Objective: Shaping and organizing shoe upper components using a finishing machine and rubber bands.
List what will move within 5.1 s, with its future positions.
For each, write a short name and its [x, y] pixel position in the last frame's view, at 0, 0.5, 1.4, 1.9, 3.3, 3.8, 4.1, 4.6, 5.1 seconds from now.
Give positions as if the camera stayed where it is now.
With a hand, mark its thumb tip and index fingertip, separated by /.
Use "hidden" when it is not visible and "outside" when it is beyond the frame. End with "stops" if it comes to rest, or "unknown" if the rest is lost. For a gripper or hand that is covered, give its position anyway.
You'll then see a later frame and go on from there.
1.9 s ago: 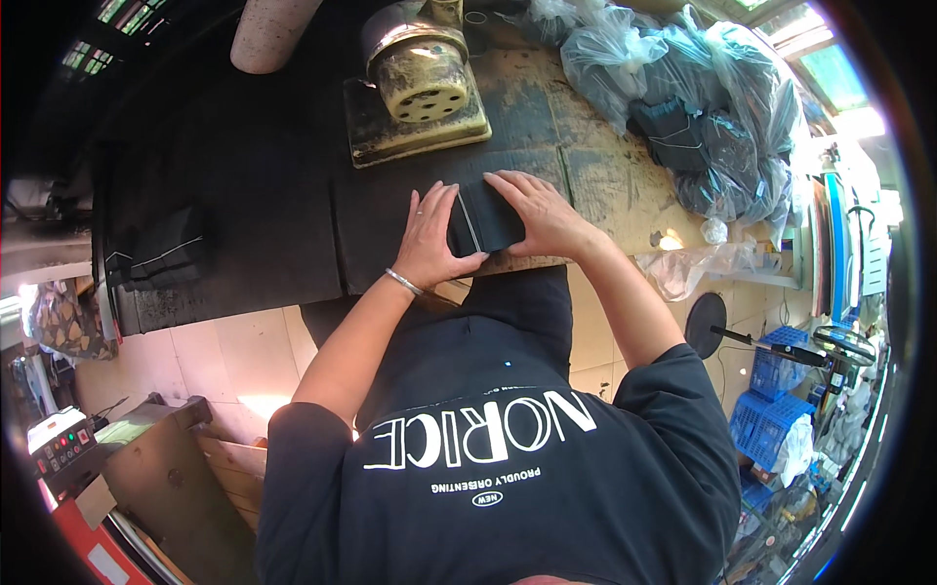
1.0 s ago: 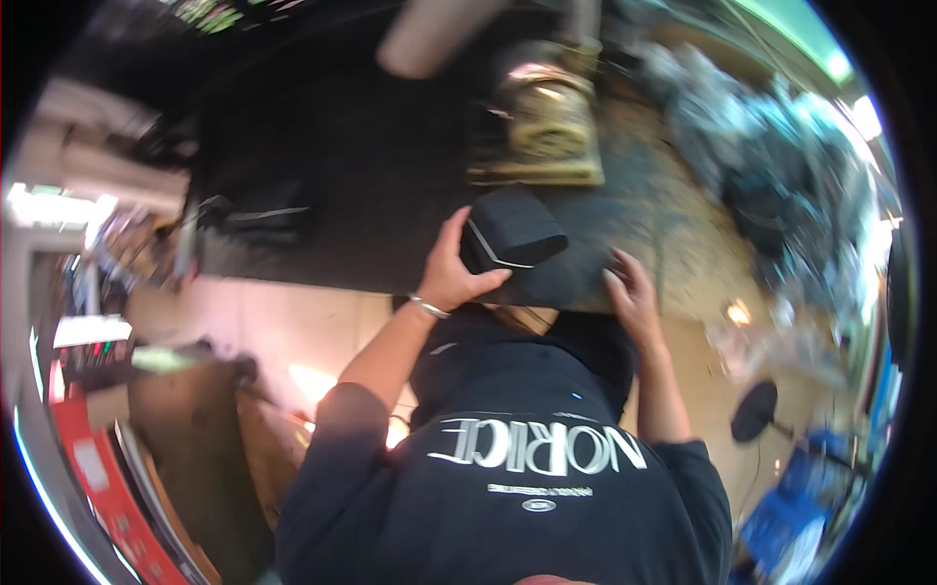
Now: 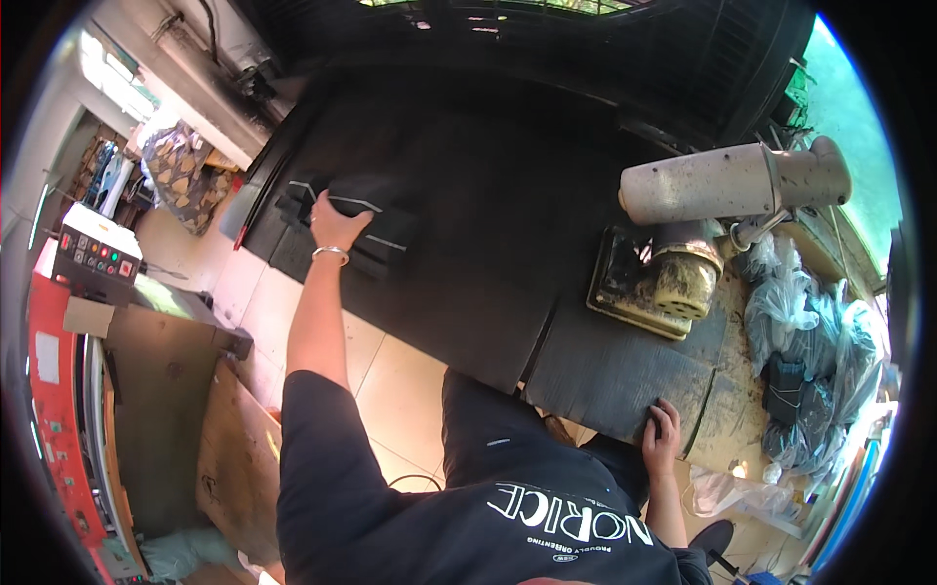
banded bundle of black shoe upper pieces: [351, 197] [335, 191] stops
thick stack of black shoe upper pieces: [783, 388] [783, 388] [753, 388] [703, 389] [631, 346] [652, 374] [647, 400] stops
white rubber band: [783, 392] [783, 392] [751, 378] [704, 380] [615, 397] [756, 375] [749, 369] [749, 369] hidden
left hand: [370, 213]/[327, 190] [324, 199]/[291, 184] [458, 331]/[443, 293] [633, 431]/[637, 382] [632, 355]/[608, 327] [628, 395]/[645, 335] [614, 419]/[644, 365] [618, 422]/[650, 368] [621, 424]/[651, 371]
right hand: [654, 423]/[656, 410] [640, 420]/[645, 406] [728, 415]/[775, 398] [673, 407]/[733, 393] [632, 429]/[626, 425] [744, 386]/[749, 380] [673, 387]/[673, 374] [651, 354]/[649, 359] [679, 343]/[675, 351]

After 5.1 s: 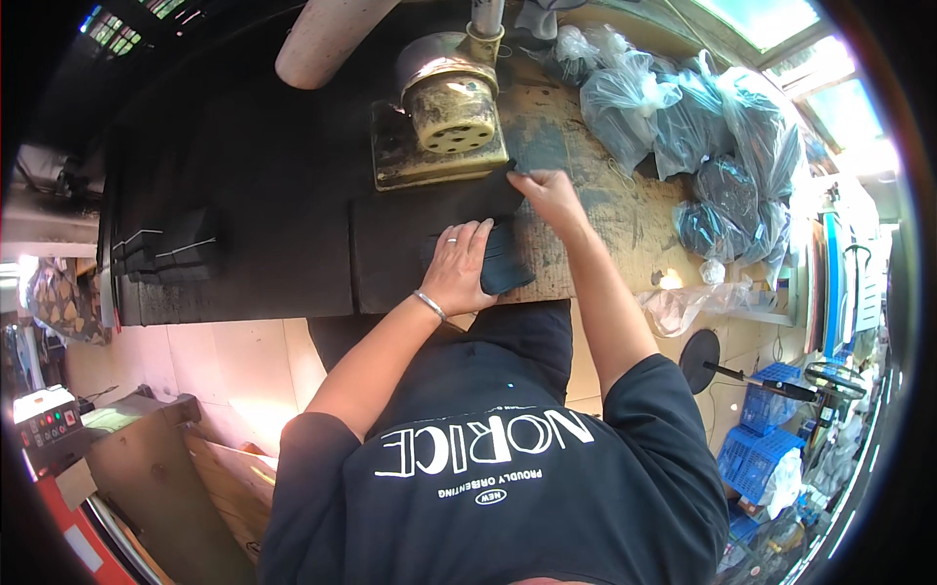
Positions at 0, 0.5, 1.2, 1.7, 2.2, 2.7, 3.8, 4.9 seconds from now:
thick stack of black shoe upper pieces: [499, 257] [498, 254] [493, 255] [493, 255] [504, 202] [493, 195] [489, 186] [489, 186]
left hand: [493, 289]/[489, 222] [500, 289]/[491, 215] [495, 292]/[464, 214] [489, 290]/[464, 208] [486, 240]/[474, 169] [486, 247]/[475, 190] [466, 279]/[457, 227] [453, 274]/[443, 219]
right hand: [509, 179]/[514, 189] [455, 214]/[473, 211] [471, 216]/[477, 220] [486, 223]/[482, 220] [523, 236]/[530, 187] [506, 240]/[510, 198] [494, 274]/[500, 224] [479, 241]/[475, 223]

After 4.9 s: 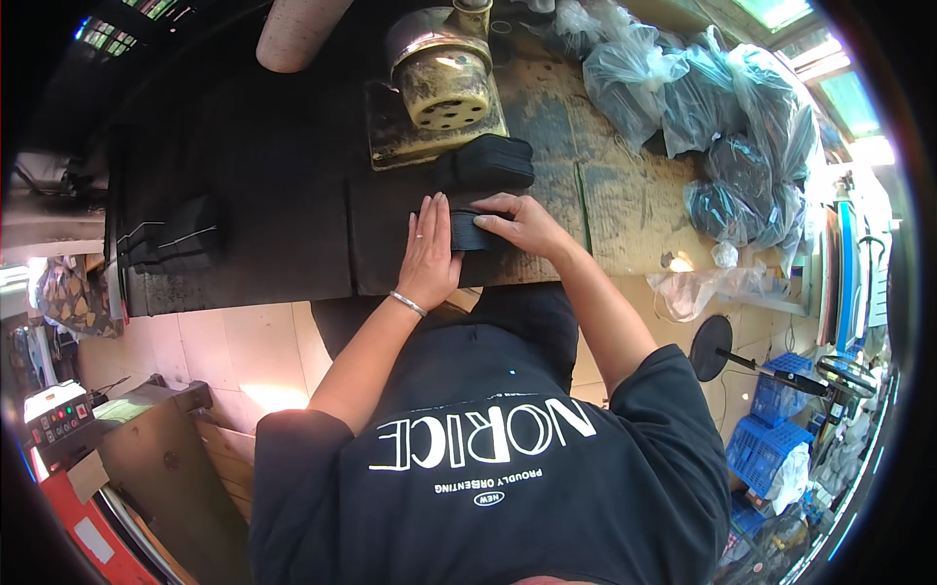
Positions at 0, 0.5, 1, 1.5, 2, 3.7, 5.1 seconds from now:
thin stack of black shoe upper pieces: [473, 231] [474, 231] [472, 235] [471, 230] [472, 231] [403, 231] [336, 85]
left hand: [455, 253]/[443, 197] [457, 251]/[446, 198] [453, 243]/[455, 212] [449, 259]/[462, 219] [453, 255]/[445, 196] [408, 273]/[413, 237] [338, 85]/[338, 79]
right hand: [481, 219]/[477, 201] [484, 216]/[477, 197] [490, 285]/[482, 267] [484, 259]/[484, 234] [485, 258]/[490, 196] [412, 250]/[424, 200] [439, 245]/[433, 239]

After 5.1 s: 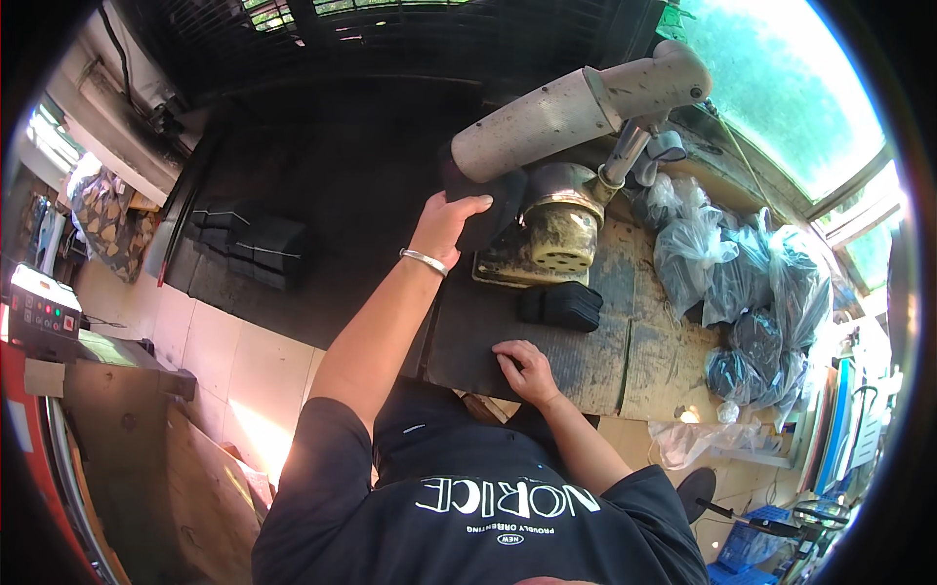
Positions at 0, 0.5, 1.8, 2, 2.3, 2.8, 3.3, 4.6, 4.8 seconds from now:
thin stack of black shoe upper pieces: [485, 197] [481, 199] [457, 204] [460, 207] [461, 207] [463, 210] [457, 213] [447, 225] [451, 236]
left hand: [488, 200]/[486, 192] [483, 207]/[482, 197] [462, 221]/[466, 208] [467, 231]/[470, 216] [463, 232]/[467, 218] [461, 242]/[466, 224] [451, 245]/[458, 226] [432, 264]/[440, 237] [429, 274]/[441, 244]

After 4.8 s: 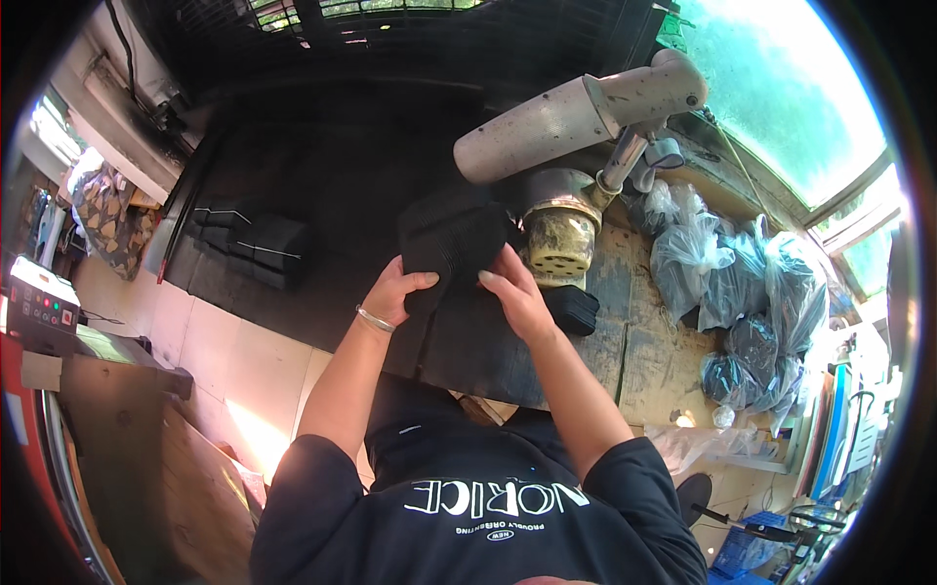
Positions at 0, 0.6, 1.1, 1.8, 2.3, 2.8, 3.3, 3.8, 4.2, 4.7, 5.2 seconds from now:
thin stack of black shoe upper pieces: [452, 240] [438, 221] [429, 220] [420, 222] [422, 225] [453, 223] [476, 188] [483, 191] [480, 191] [480, 196] [470, 197]
left hand: [430, 276]/[442, 247] [425, 258]/[434, 233] [413, 254]/[425, 226] [403, 257]/[415, 232] [407, 255]/[418, 230] [452, 256]/[455, 236] [470, 213]/[476, 192] [491, 202]/[498, 179] [489, 204]/[492, 179] [476, 215]/[483, 196] [468, 226]/[476, 205]
right hand: [486, 278]/[487, 240] [473, 271]/[480, 218] [463, 268]/[476, 223] [456, 275]/[470, 228] [458, 274]/[471, 226] [460, 270]/[488, 234] [488, 212]/[492, 204] [505, 202]/[521, 201] [499, 206]/[517, 206] [489, 219]/[500, 210] [482, 229]/[491, 217]

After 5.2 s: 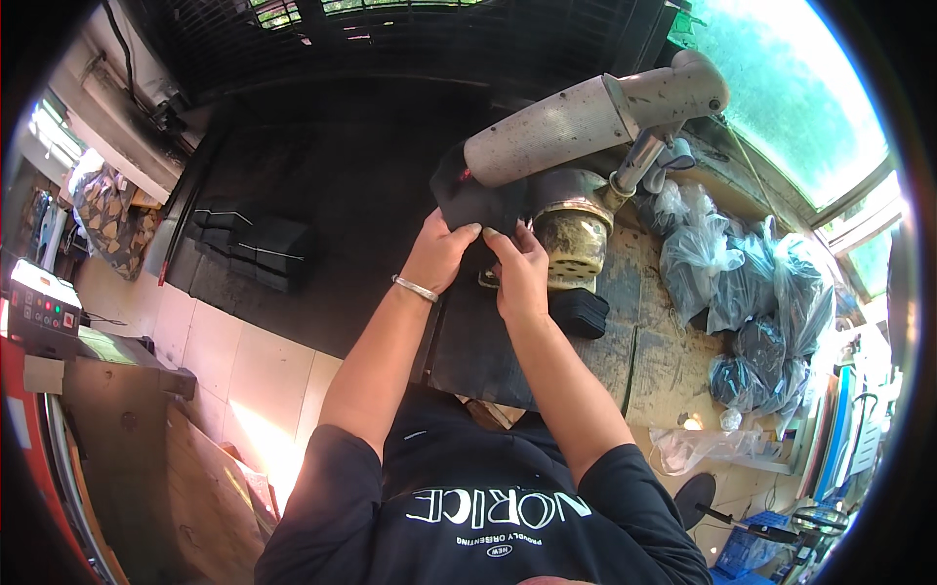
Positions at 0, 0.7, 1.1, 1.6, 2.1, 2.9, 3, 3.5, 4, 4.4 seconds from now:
thin stack of black shoe upper pieces: [477, 197] [474, 204] [470, 207] [463, 210] [458, 215] [473, 194] [479, 194] [474, 182] [477, 180] [467, 183]
left hand: [476, 228]/[484, 205] [471, 242]/[479, 215] [468, 245]/[476, 219] unknown
right hand: [490, 231]/[499, 218] [485, 247]/[500, 229] [482, 250]/[493, 231] [476, 256]/[489, 235] [471, 261]/[487, 237] [487, 241]/[477, 214] [488, 234]/[480, 209] [479, 223]/[472, 201] [481, 220]/[474, 200] [473, 226]/[465, 201]

